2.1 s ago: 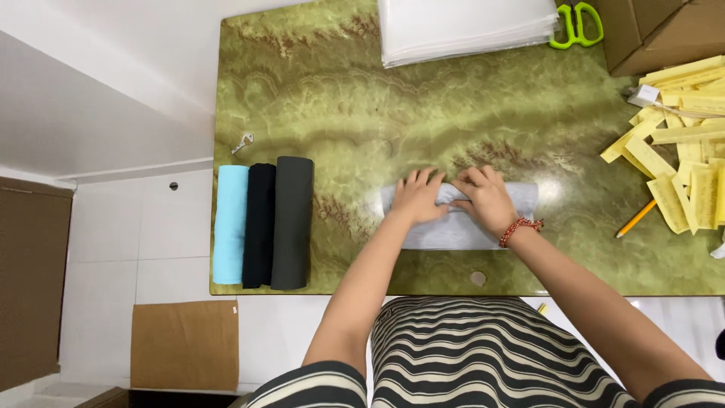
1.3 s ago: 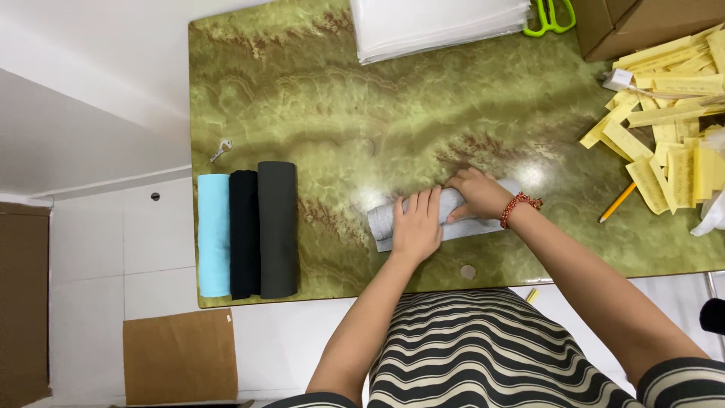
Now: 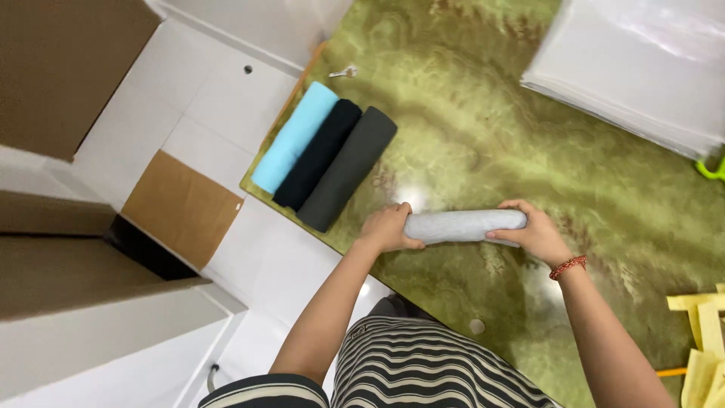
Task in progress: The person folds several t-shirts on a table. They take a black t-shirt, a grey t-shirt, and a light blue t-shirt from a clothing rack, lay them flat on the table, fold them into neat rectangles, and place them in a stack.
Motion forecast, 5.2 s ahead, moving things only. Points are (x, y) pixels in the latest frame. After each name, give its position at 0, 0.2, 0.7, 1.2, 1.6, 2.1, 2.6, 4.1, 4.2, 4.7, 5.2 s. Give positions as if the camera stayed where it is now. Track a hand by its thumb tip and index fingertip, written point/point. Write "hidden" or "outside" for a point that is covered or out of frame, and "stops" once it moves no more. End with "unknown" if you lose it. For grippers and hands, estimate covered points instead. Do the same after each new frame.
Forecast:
light grey t-shirt: (459, 226) (420, 201) (315, 128) (315, 126) (313, 119) (305, 139) (305, 139) hidden hidden hidden hidden
left hand: (426, 250)/(408, 218) (402, 234)/(378, 215) (298, 166)/(277, 162) (307, 160)/(284, 140) (316, 129)/(299, 110) (387, 186)/(387, 168) (444, 285)/(452, 262) unknown
right hand: (489, 237)/(497, 207) (457, 181)/(475, 151) (334, 97)/(346, 81) (364, 98)/(374, 90) (429, 141)/(438, 133) (429, 188)/(443, 169) (501, 307)/(520, 293) unknown

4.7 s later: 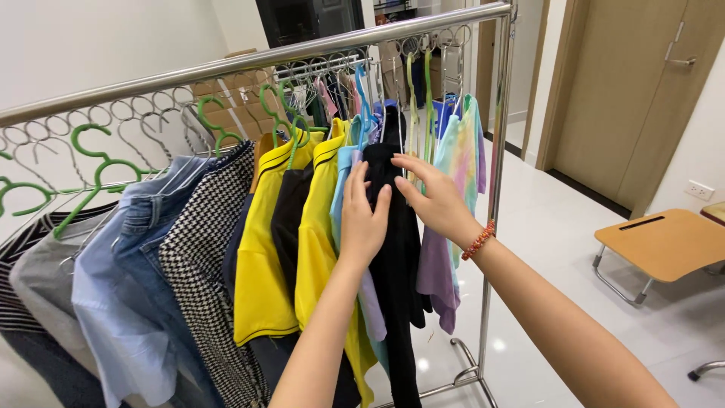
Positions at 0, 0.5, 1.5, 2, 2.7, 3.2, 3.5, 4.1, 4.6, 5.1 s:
light blue polo shirt: (341, 204) (341, 204) (341, 204) (352, 240) (351, 243) (345, 244) (351, 249) (369, 280) (383, 319) (378, 312)
silver wire hanger: hidden hidden hidden hidden hidden (342, 132) (336, 185) (323, 156) (354, 162) (356, 200)
black leggings: (394, 249) (403, 223) (404, 243) (396, 231) (414, 268) stops
left hand: (386, 187)/(366, 164) (404, 182)/(384, 159) (401, 182)/(389, 154) (350, 158)/(335, 147) (362, 190)/(347, 201) (340, 217)/(330, 231) (339, 226)/(339, 243) (360, 193)/(355, 188) (356, 223)/(348, 239) (368, 240)/(362, 251)
right hand: (398, 178)/(391, 160) (386, 147)/(383, 144) (393, 155)/(383, 154) (372, 147)/(378, 144) (340, 152)/(342, 155) (330, 163)/(332, 157) (332, 159)/(330, 153) (331, 133)/(310, 125) (361, 104)/(325, 111) (380, 205)/(376, 188)

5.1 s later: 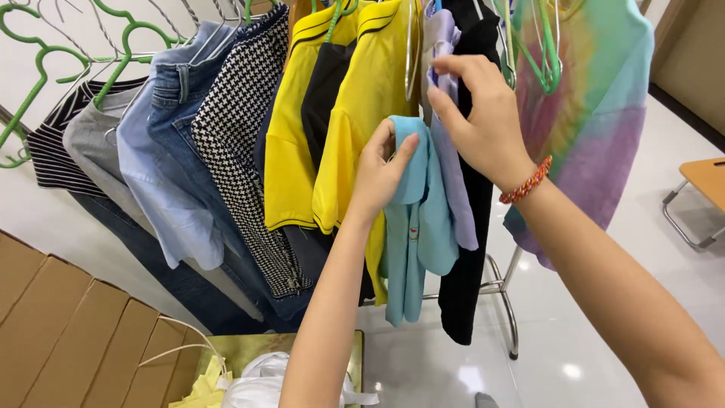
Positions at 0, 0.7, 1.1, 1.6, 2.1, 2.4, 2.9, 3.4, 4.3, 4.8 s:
light blue polo shirt: (415, 215) (502, 297) (590, 329) (667, 348) outside outside outside (704, 370) (709, 387) outside
left hand: (415, 135)/(406, 147) (516, 215)/(516, 203) (552, 293)/(541, 277) (591, 326)/(583, 297) outside/(648, 372) outside/(677, 381) (670, 350)/(652, 345) (636, 315)/(626, 327) outside/(715, 314) outside
right hand: (436, 90)/(434, 67) (545, 182)/(523, 177) (633, 220)/(613, 227) outside outside outside outside outside outside/(722, 336) outside

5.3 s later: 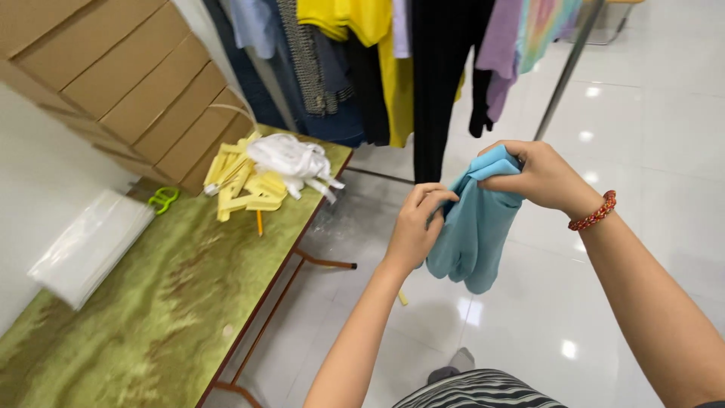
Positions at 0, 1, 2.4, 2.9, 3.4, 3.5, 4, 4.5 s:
light blue polo shirt: (476, 224) (360, 351) (276, 378) (207, 394) (154, 299) (158, 289) (187, 288) (185, 291)
left hand: (438, 208)/(456, 198) (377, 393)/(365, 380) outside outside (74, 380)/(58, 399) (74, 368)/(60, 388) (94, 355)/(86, 364) (106, 346)/(95, 361)
right hand: (481, 188)/(474, 167) (343, 322)/(332, 295) (294, 295)/(283, 278) (206, 302)/(192, 295) (128, 225)/(120, 222) (126, 220)/(120, 217) (158, 238)/(165, 231) (170, 248)/(155, 234)

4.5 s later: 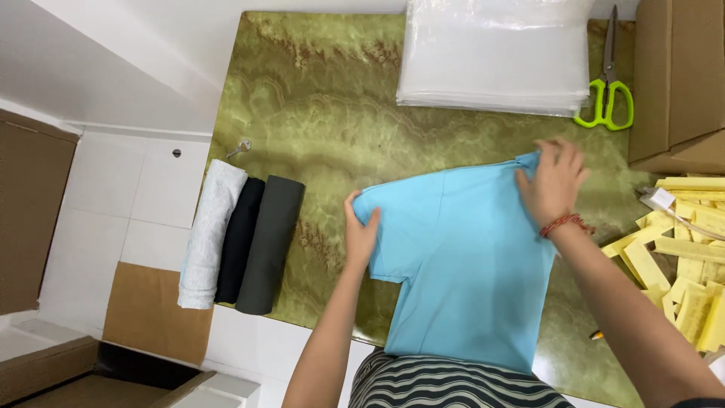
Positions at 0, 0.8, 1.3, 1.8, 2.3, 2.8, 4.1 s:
light blue polo shirt: (470, 258) (478, 265) (479, 277) (482, 271) (480, 263) (481, 265) (470, 292)
left hand: (379, 206)/(359, 189) (418, 257)/(404, 214) (419, 288)/(408, 252) (411, 284)/(412, 257) (444, 197)/(435, 189) (460, 187)/(465, 175) (474, 230)/(482, 210)
right hand: (519, 173)/(538, 145) (406, 228)/(410, 244) (454, 248)/(452, 241) (501, 289)/(499, 287) (549, 194)/(553, 196) (564, 165)/(555, 178) (514, 246)/(524, 224)

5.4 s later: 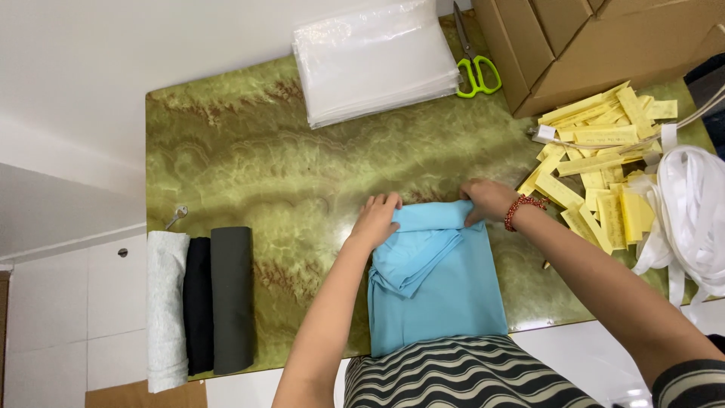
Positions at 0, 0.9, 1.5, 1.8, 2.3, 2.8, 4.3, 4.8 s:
left hand: (398, 227)/(398, 211) (389, 251)/(388, 247) (390, 249)/(388, 227) (374, 222)/(374, 216) (388, 244)/(379, 233) (385, 255)/(376, 225) (377, 232)/(373, 212) (396, 245)/(381, 217)
right hand: (465, 229)/(463, 200) (476, 247)/(473, 234) (461, 260)/(460, 220) (452, 221)/(450, 199) (434, 239)/(431, 190) (447, 236)/(444, 203) (440, 220)/(434, 196) (437, 228)/(435, 205)

